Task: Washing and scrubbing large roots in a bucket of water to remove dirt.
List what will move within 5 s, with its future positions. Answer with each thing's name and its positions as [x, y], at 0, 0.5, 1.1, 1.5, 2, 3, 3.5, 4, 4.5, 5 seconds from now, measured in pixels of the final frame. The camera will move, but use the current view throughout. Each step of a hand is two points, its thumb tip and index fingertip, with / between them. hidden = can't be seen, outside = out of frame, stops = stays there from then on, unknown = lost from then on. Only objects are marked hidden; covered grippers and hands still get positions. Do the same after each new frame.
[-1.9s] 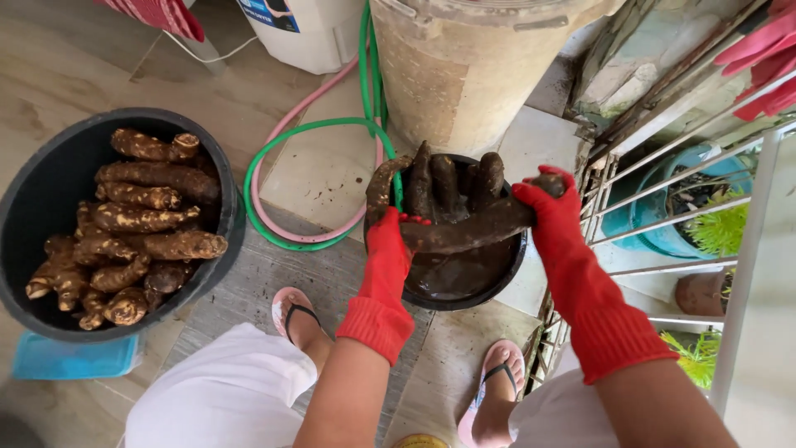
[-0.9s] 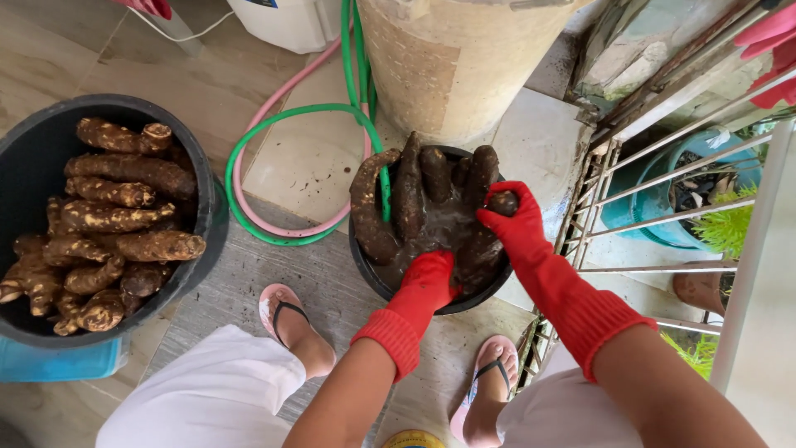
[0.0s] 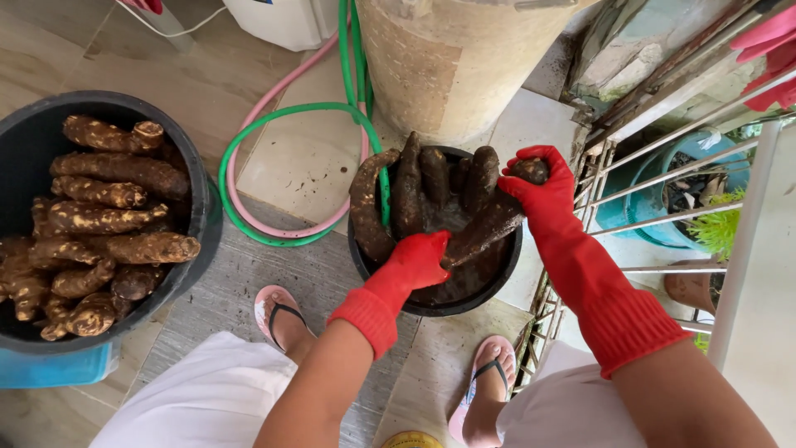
long curved brown cassava root: [491, 221] [499, 218] [503, 231] [495, 242] [481, 236] [496, 216] [505, 213] [508, 214] [516, 219] [515, 221]
left hand: [452, 274]/[450, 249] [439, 260]/[438, 239] [437, 268]/[436, 253] [440, 288]/[437, 264] [475, 278]/[469, 263] [475, 259]/[463, 241] [459, 274]/[457, 245] [453, 263]/[446, 233] [454, 253]/[452, 219] [435, 221]/[444, 221]
right hand: [495, 185]/[518, 158] [515, 173]/[540, 152] [520, 184]/[541, 163] [500, 203]/[522, 184] [472, 206]/[489, 184] [502, 177]/[525, 159] [514, 174]/[541, 155] [524, 170]/[549, 149] [555, 172]/[580, 153] [552, 167]/[568, 151]

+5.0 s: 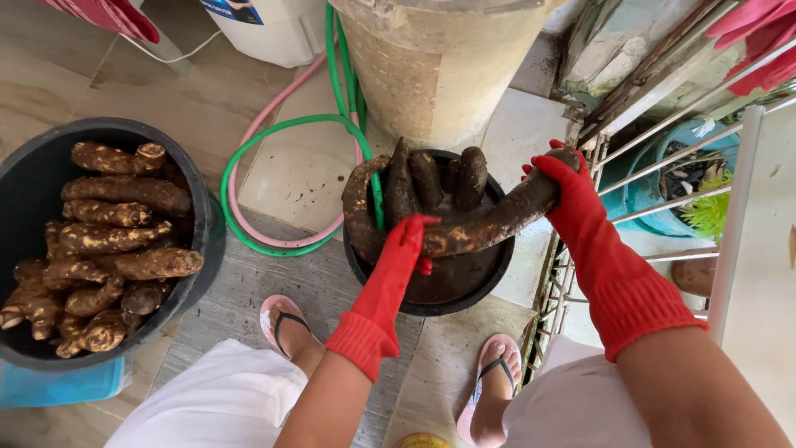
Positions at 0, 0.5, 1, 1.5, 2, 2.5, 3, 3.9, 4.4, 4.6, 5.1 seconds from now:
long curved brown cassava root: [504, 217] [496, 221] [494, 224] [495, 214] [484, 203] [488, 193] [472, 208] [412, 265] [421, 262] [428, 251] [409, 254]
left hand: [425, 222]/[435, 220] [425, 237]/[436, 247] [453, 252]/[438, 246] [470, 249]/[446, 237] [461, 227]/[458, 224] [460, 233]/[446, 218] [429, 227]/[439, 239] [378, 259]/[403, 248] [400, 267]/[402, 216] [408, 236]/[406, 214] [444, 247]/[426, 240]
right hand: [535, 161]/[551, 144] [521, 162]/[539, 150] [531, 176]/[552, 193] [530, 168]/[550, 183] [552, 143]/[547, 162] [561, 134]/[549, 156] [544, 154]/[520, 166] [419, 231]/[447, 258] [453, 235]/[443, 258] [458, 245]/[460, 263] [429, 245]/[467, 260]

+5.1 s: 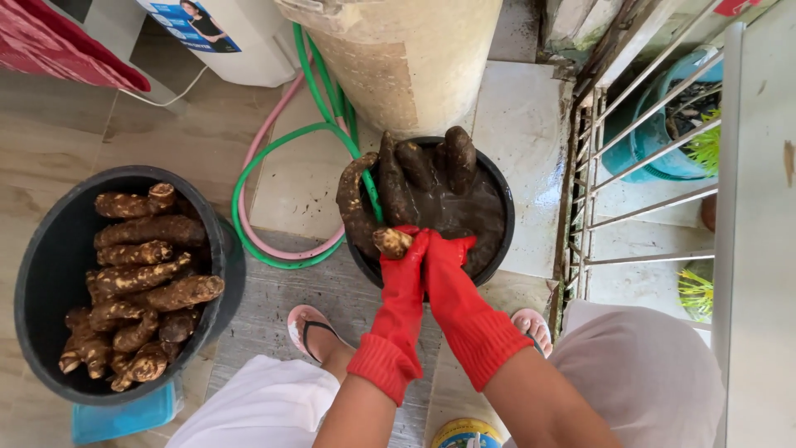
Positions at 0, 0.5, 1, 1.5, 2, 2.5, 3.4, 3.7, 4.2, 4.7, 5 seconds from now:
long curved brown cassava root: [407, 243] [421, 243] [398, 244] [417, 240] [411, 255] [396, 252] [400, 268] [410, 267] [426, 256] [428, 252] [401, 257]
left hand: [435, 229]/[418, 226] [432, 265]/[412, 246] [359, 230]/[349, 229] [435, 254]/[422, 244] [365, 250]/[356, 247] [364, 237]/[355, 241] [365, 249]/[356, 250] [393, 245]/[380, 244] [454, 264]/[441, 255] [435, 291]/[418, 254] [343, 253]/[337, 250]
right hand: [428, 231]/[469, 240] [435, 206]/[461, 209] [449, 187]/[441, 191] [403, 208]/[433, 215] [428, 215]/[425, 214] [434, 196]/[436, 196] [455, 213]/[451, 214] [454, 236]/[460, 236] [423, 235]/[452, 251] [436, 214]/[459, 221] [443, 210]/[444, 213]

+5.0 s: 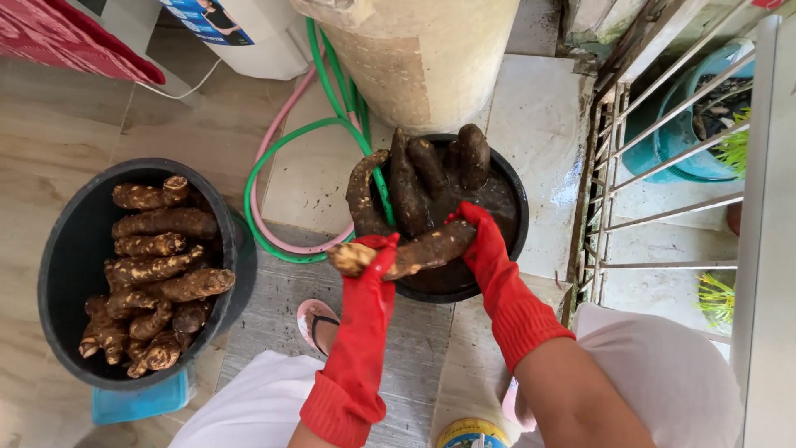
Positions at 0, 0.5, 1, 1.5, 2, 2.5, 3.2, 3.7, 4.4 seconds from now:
long curved brown cassava root: [414, 255] [413, 254] [436, 250] [416, 249] [421, 254] [426, 256] [436, 265] [436, 275] [442, 261]
left hand: [356, 249]/[349, 246] [397, 236]/[381, 229] [427, 297]/[418, 249] [355, 282]/[378, 269] [388, 287]/[394, 267] [431, 307]/[412, 264] [436, 345]/[420, 294] [445, 343]/[426, 287] [438, 339]/[425, 289]
right hand: [457, 209]/[459, 213] [456, 207]/[464, 207] [473, 203]/[482, 225] [493, 209]/[474, 212] [443, 207]/[489, 214] [418, 231]/[467, 235] [455, 211]/[461, 215] [430, 250]/[465, 230] [452, 208]/[462, 215]

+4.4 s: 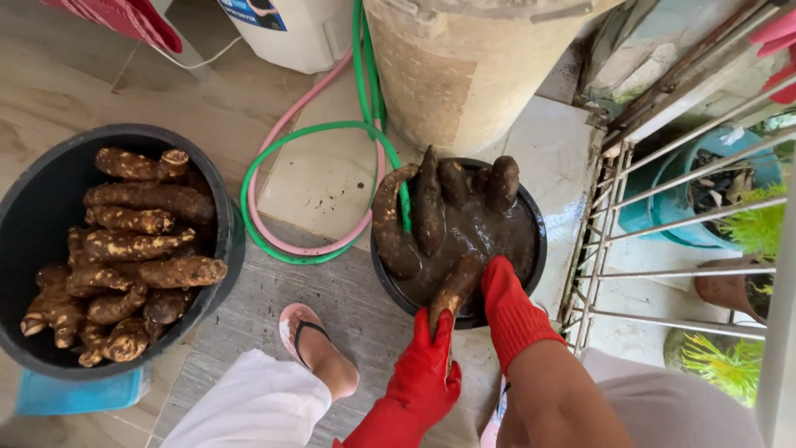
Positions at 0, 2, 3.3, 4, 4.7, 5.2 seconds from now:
long curved brown cassava root: [458, 281] [447, 280] [453, 277] [445, 267] [458, 275] [455, 272]
left hand: [453, 363]/[445, 308] [453, 351]/[438, 297] [451, 343]/[428, 287] [427, 340]/[412, 286] [433, 334]/[424, 287] [443, 332]/[438, 284]
right hand: [471, 229]/[476, 237] [479, 241]/[488, 248] [491, 236]/[490, 248] [497, 203]/[498, 209] [494, 210]/[482, 217] [474, 237]/[488, 224]

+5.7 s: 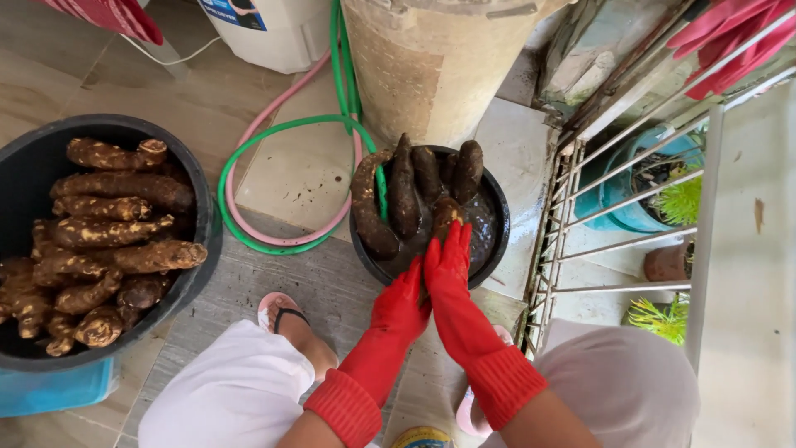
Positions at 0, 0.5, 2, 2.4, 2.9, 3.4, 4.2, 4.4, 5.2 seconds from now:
long curved brown cassava root: [440, 239] [433, 250] [416, 253] [427, 239] [426, 259] [430, 256] [429, 255] [433, 257] [435, 261]
left hand: [433, 293]/[423, 260] [424, 294]/[410, 256] [400, 290]/[394, 260] [418, 275]/[416, 255] [426, 292]/[416, 259] [427, 295]/[415, 263] [419, 294]/[412, 267] [431, 304]/[418, 275] [432, 307]/[421, 277]
right hand: [433, 244]/[456, 223] [451, 196]/[459, 199] [488, 211]/[476, 206] [411, 233]/[409, 228] [434, 223]/[435, 215] [448, 226]/[460, 217] [424, 244]/[452, 222] [414, 245]/[459, 225] [447, 226]/[466, 225]

